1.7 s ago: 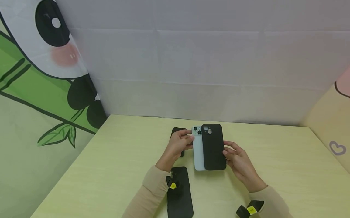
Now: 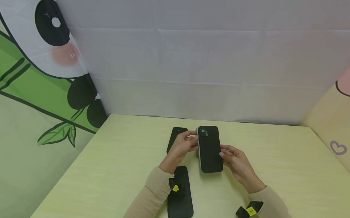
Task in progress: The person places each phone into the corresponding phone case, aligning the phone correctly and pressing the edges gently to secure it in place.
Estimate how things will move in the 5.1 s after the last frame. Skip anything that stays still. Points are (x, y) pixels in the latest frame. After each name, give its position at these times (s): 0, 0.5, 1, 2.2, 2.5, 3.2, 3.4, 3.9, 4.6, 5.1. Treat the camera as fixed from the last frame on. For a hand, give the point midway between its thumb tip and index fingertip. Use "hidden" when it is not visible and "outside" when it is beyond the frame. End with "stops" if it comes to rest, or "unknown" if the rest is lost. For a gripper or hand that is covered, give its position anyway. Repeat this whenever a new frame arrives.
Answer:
black phone case with square camera cutout: (210, 149) (211, 146) (211, 145) (208, 144) (210, 150) (215, 153) (217, 153) (223, 142) stops
left hand: (194, 135) (197, 134) (197, 133) (194, 131) (197, 134) (204, 136) (205, 139) (206, 152) (202, 147) (202, 147)
right hand: (214, 150) (214, 147) (215, 145) (210, 152) (214, 144) (219, 144) (221, 143) (229, 138) (233, 130) (234, 132)

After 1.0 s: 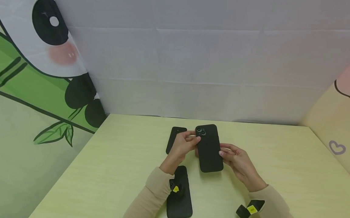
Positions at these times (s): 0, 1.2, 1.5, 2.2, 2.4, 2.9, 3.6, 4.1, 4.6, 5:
black phone case with square camera cutout: (209, 148) (206, 147) (208, 153) (213, 157) (214, 156) (221, 146) (219, 145) (220, 147) (220, 151) (217, 158)
left hand: (194, 135) (191, 133) (195, 137) (201, 139) (203, 142) (203, 155) (199, 150) (199, 151) (199, 157) (206, 148)
right hand: (213, 148) (207, 155) (211, 148) (217, 148) (218, 147) (227, 142) (231, 134) (232, 136) (232, 136) (225, 140)

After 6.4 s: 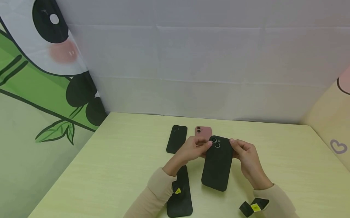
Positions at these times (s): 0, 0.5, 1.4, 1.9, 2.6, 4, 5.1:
black phone case with square camera cutout: (218, 163) (217, 164) (206, 149) (206, 149) (204, 148) (201, 144) (211, 138)
left hand: (207, 144) (207, 142) (191, 128) (190, 129) stops
right hand: (222, 143) (220, 142) (208, 168) (209, 168) (212, 157) (215, 153) (221, 145)

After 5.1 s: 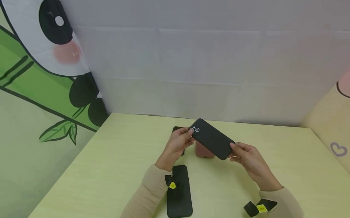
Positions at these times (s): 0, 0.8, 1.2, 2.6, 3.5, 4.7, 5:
black phone case with square camera cutout: (212, 139) (229, 151) (232, 155) (233, 162) (231, 163) stops
left hand: (189, 130) (210, 132) (216, 137) (219, 149) (217, 144) (172, 133) (173, 136)
right hand: (222, 146) (233, 163) (234, 170) (234, 174) (234, 176) (195, 175) (186, 181)

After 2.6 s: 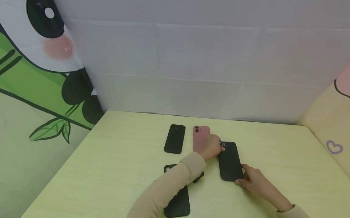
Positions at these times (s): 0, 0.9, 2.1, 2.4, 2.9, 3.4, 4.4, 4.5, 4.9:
left hand: (217, 148) (215, 142) (169, 131) (170, 134) (171, 137) (171, 138) (168, 137) (168, 136) (165, 134)
right hand: (231, 173) (231, 175) (192, 175) (183, 180) (174, 188) (173, 191) (176, 196) (176, 195) (178, 192)

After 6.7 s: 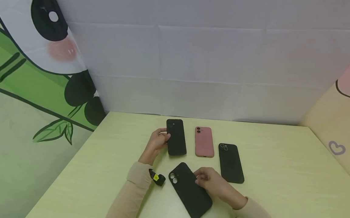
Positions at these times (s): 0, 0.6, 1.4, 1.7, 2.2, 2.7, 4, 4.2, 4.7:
black phone: (176, 137) (180, 136) (190, 139) (190, 140) (191, 142) (190, 145) hidden hidden hidden
black phone case with vertical camera cutout: (190, 190) (198, 165) (204, 146) (204, 144) (203, 143) (201, 145) (199, 146) (198, 146) (198, 152)
left hand: (165, 132) (170, 131) (181, 133) (182, 134) (183, 136) (185, 137) (187, 139) (186, 139) (187, 143)
right hand: (189, 178) (201, 158) (207, 142) (207, 140) (206, 140) (205, 141) stops

